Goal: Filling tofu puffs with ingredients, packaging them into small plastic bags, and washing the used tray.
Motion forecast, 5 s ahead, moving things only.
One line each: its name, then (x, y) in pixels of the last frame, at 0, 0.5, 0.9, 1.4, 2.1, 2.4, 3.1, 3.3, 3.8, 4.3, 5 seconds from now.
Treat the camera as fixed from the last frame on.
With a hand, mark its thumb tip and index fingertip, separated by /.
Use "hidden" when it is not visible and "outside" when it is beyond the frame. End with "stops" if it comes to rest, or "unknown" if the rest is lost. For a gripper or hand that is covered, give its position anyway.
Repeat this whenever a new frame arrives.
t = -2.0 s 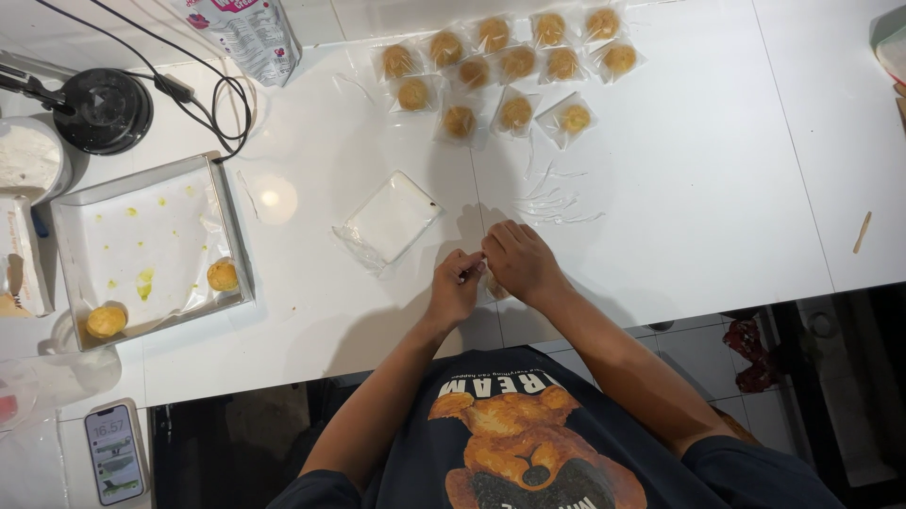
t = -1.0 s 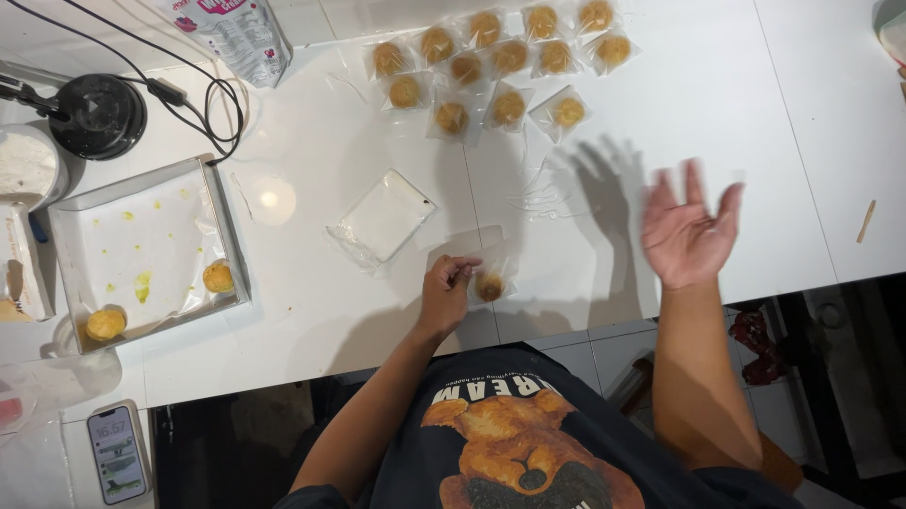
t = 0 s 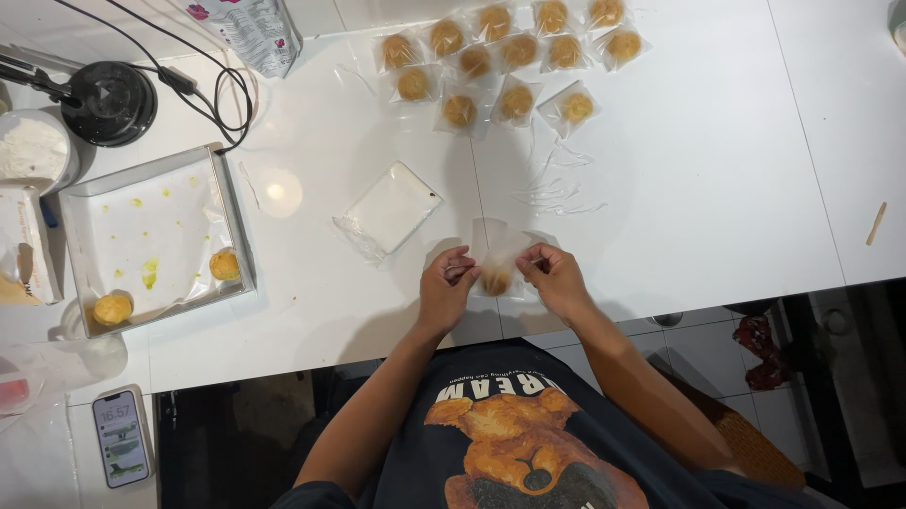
golden puff in a small plastic bag: (495, 277) (496, 279) (498, 277) (499, 286) (499, 283) (496, 277) (496, 277) (497, 278) (494, 278) (498, 270) (523, 280)
left hand: (479, 269)/(468, 250) (491, 263)/(487, 258) (476, 264)/(477, 262) (474, 283)/(475, 280) (481, 285)/(474, 277) (478, 283)/(470, 263) (474, 277)/(469, 261) (474, 278)/(468, 261) (470, 272)/(460, 252) (468, 254)/(473, 241) (505, 251)/(493, 214)
right hand: (518, 262)/(518, 264) (516, 267)/(517, 269) (526, 260)/(527, 265) (529, 278)/(529, 281) (521, 284)/(524, 276) (517, 278)/(525, 260) (518, 271)/(529, 250) (517, 269)/(528, 248) (509, 266)/(519, 244) (506, 269)/(516, 251) (523, 246)/(508, 242)

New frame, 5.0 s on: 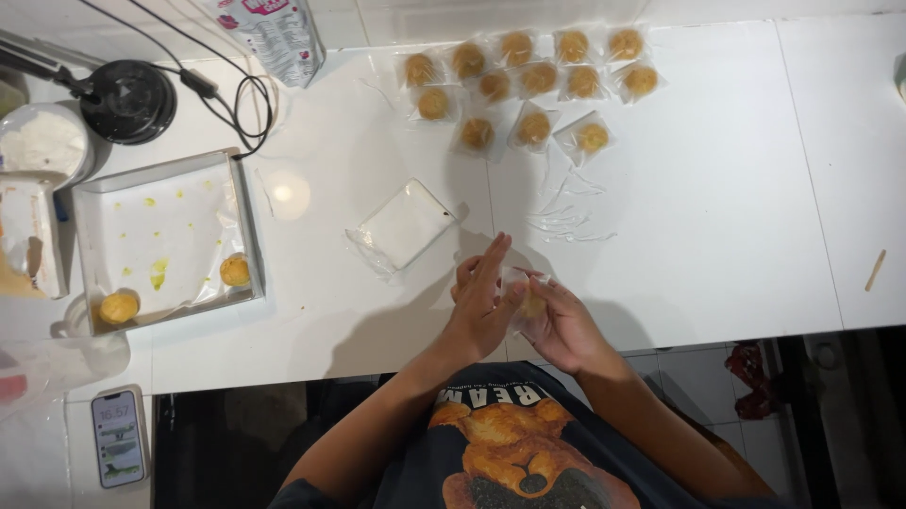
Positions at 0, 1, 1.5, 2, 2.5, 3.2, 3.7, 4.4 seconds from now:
golden puff in a small plastic bag: (528, 304) (660, 120) stops
small translucent plastic bag: hidden hidden hidden hidden hidden (276, 269) (257, 311) (238, 305)
smartphone: (119, 437) (119, 437) (109, 429) (104, 432) (48, 467) (35, 478) stops
clear plastic measuring cup: (74, 362) (74, 362) (74, 362) (74, 362) (74, 362) (95, 345) (218, 344) (9, 357)
left hand: (519, 284)/(507, 243) (304, 440)/(306, 450) (137, 406)/(80, 411) (134, 418)/(83, 413) (86, 445)/(29, 463) (97, 383)/(73, 371) (213, 379)/(159, 332) (50, 349)/outside
right hand: (534, 275)/(519, 270) (364, 288)/(348, 276) (375, 259)/(363, 242) (404, 261)/(399, 265) (392, 253)/(386, 260) (284, 289)/(289, 295) (249, 334)/(263, 336) (239, 311)/(243, 322)

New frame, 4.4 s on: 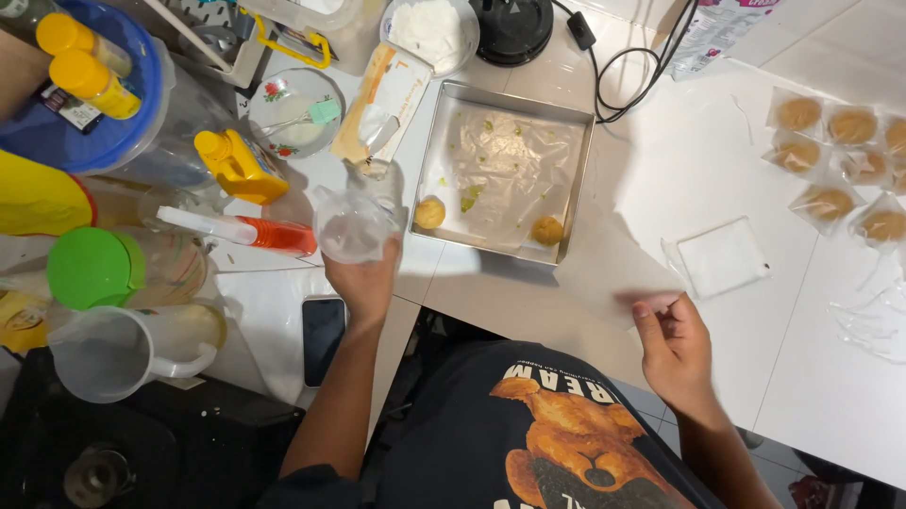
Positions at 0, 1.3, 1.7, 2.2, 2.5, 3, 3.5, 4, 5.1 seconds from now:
golden round puff: (546, 229) (546, 229) (546, 229) (546, 229) (545, 233) (549, 235) (575, 236) (596, 264) (587, 284)
small translucent plastic bag: (644, 297) (607, 304) (539, 291) (447, 296) (405, 321) (407, 306) (437, 285) (505, 261) (556, 272)
clear plastic measuring cup: (354, 228) (327, 189) stops
left hand: (398, 239)/(343, 221) (590, 294)/(586, 278) (533, 331)/(481, 263) (452, 315)/(441, 298) (404, 322)/(398, 312) (401, 311)/(396, 303) (431, 286)/(426, 284) (499, 264)/(490, 253) (577, 279)/(577, 265)
right hand: (645, 304)/(640, 315) (627, 317)/(640, 317) (572, 303)/(568, 298) (482, 316)/(482, 299) (542, 239)/(539, 209) (549, 251)/(553, 222) (565, 254)/(563, 223) (601, 280)/(592, 244) (576, 301)/(611, 266)

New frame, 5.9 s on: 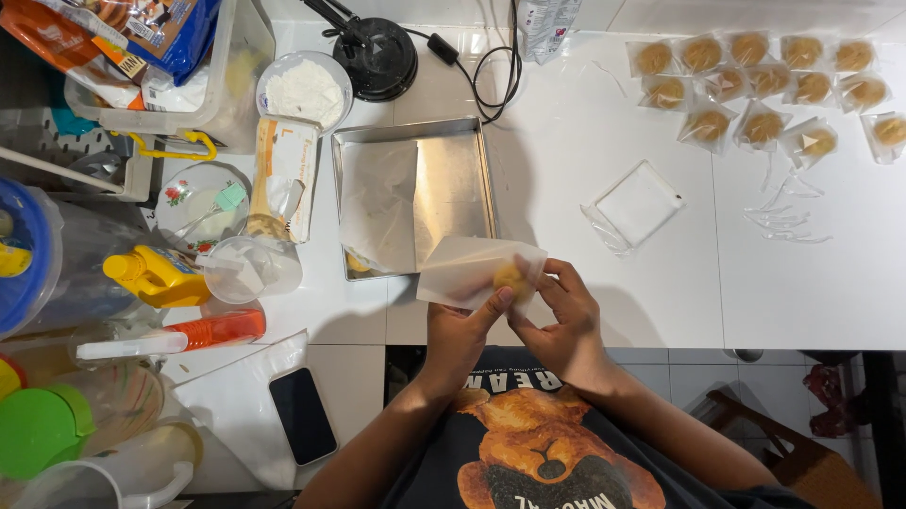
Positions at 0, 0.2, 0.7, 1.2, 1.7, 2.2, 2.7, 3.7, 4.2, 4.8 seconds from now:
golden round puff: (510, 280) (512, 283) (519, 298) (546, 307) (582, 317) (647, 325) (671, 317) (661, 297) (671, 299) (676, 300)
small translucent plastic bag: (480, 274) (484, 275) (500, 281) (533, 298) (572, 314) (635, 322) (658, 315) (652, 281) (664, 284) (669, 284)
left hand: (517, 290)/(497, 260) (520, 295)/(504, 263) (525, 296)/(528, 286) (526, 278)/(548, 316) (553, 298)/(557, 321) (609, 311)/(624, 345) (629, 307)/(643, 331) (646, 280)/(637, 282) (659, 278)/(646, 266) (660, 281)/(666, 261)
right hand: (506, 297)/(518, 258) (508, 301)/(523, 264) (513, 305)/(539, 287) (536, 319)/(560, 302) (576, 329)/(606, 315) (679, 340)/(684, 325) (718, 324)/(718, 324) (688, 288)/(691, 268) (703, 283)/(706, 260) (677, 281)/(681, 260)

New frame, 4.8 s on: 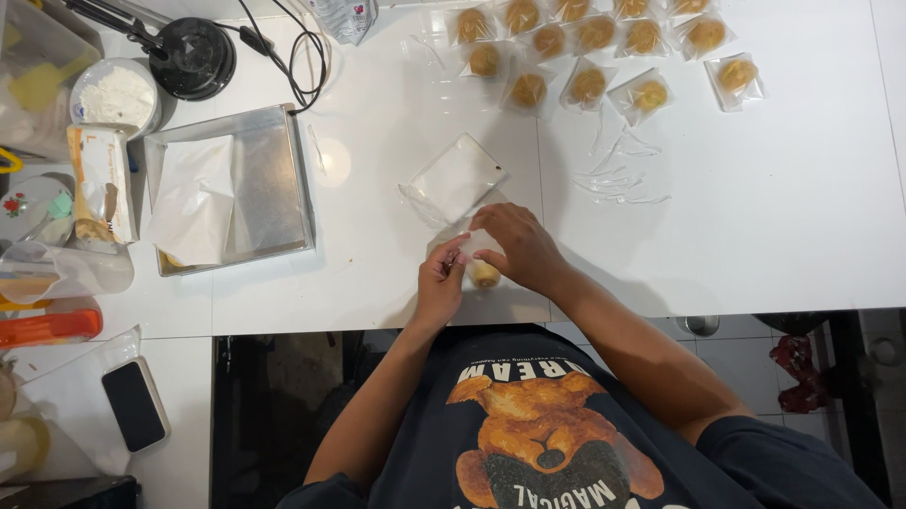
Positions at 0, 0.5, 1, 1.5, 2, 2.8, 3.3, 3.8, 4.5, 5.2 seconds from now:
small translucent plastic bag: (481, 257) (478, 270) (481, 276) (477, 275) (473, 281) (474, 263) (474, 263) (477, 259) (472, 261) (484, 260)
left hand: (464, 254)/(469, 234) (463, 260)/(469, 240) (466, 274)/(478, 264) (461, 270)/(468, 253) (460, 275)/(468, 257) (448, 269)/(445, 253) (461, 267)/(455, 260) (460, 268)/(461, 267) (448, 262)/(448, 259) (461, 271)/(460, 267)
right hand: (471, 253)/(474, 231) (472, 247)/(472, 244) (482, 231)/(490, 234) (482, 263)/(487, 266) (467, 256)/(475, 260) (654, 210)/(661, 158) (491, 259)/(493, 249) (511, 251)/(499, 246) (503, 272)/(503, 269) (514, 270)/(516, 269)

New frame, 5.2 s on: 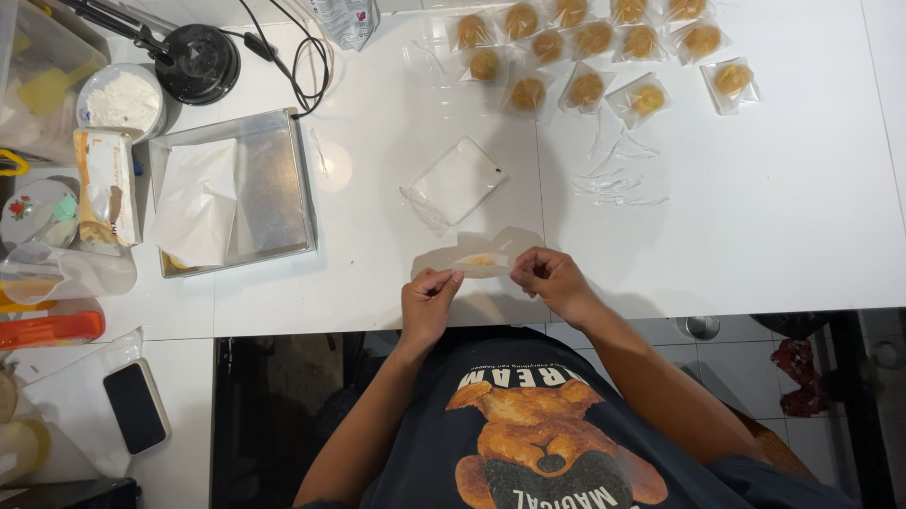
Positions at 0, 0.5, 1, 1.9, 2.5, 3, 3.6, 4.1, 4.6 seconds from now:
golden round puff: (483, 262) (495, 300) (493, 302) (491, 288) (492, 287) (495, 289) (513, 242) (617, 212) (695, 101)
small translucent plastic bag: (483, 263) (496, 299) (496, 299) (494, 277) (492, 277) (495, 285) (511, 246) (613, 212) (693, 105)
left hand: (460, 274)/(459, 270) (462, 301)/(475, 304) (480, 295)/(471, 287) (479, 295)/(463, 270) (476, 290)/(459, 269) (481, 291)/(477, 270) (508, 241)/(527, 244) (455, 279)/(457, 273) unknown
right hand: (512, 273)/(514, 271) (530, 294)/(523, 303) (521, 294)/(524, 288) (516, 290)/(525, 262) (509, 279)/(516, 250) (512, 285)/(514, 260) (521, 281)/(536, 245) (617, 201)/(610, 200) (613, 160)/(643, 144)

